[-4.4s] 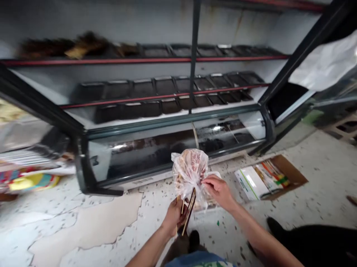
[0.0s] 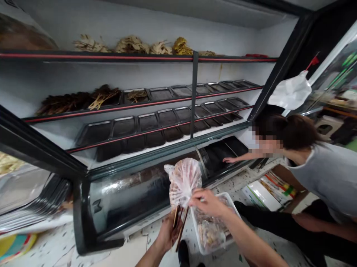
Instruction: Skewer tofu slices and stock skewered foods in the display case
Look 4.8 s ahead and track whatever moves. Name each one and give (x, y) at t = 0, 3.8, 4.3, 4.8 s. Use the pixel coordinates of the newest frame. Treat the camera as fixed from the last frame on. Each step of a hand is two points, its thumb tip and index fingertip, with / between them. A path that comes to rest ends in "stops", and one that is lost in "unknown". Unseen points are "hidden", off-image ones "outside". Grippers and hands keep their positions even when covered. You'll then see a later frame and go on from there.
clear plastic bag: (184, 180) (242, 144) (229, 144) (225, 146)
bunch of red meat skewers: hidden (243, 150) (231, 146) hidden
bunch of pale chicken skewers: hidden (239, 145) (226, 145) (224, 148)
left hand: (178, 206)/(181, 215) (248, 155)/(254, 159) (234, 151)/(238, 153) (231, 152)/(233, 153)
right hand: (193, 196)/(192, 204) (249, 157)/(249, 158) (235, 151)/(236, 152) unknown

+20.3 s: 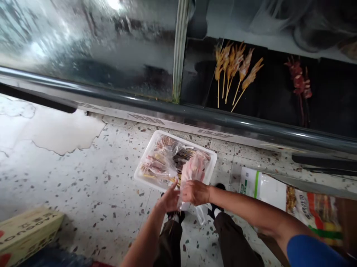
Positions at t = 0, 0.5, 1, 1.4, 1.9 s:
plastic bag of pink meat skewers: (193, 172) (189, 167) (189, 169) (189, 167) (189, 165)
left hand: (177, 182)/(181, 192) (183, 179)/(185, 181) (188, 189)/(185, 186) (195, 185)/(195, 184) (189, 183)/(187, 183)
right hand: (187, 201)/(186, 202) (190, 180)/(182, 171) (197, 187)/(196, 186) (199, 184)/(197, 184) (191, 186)/(190, 187)

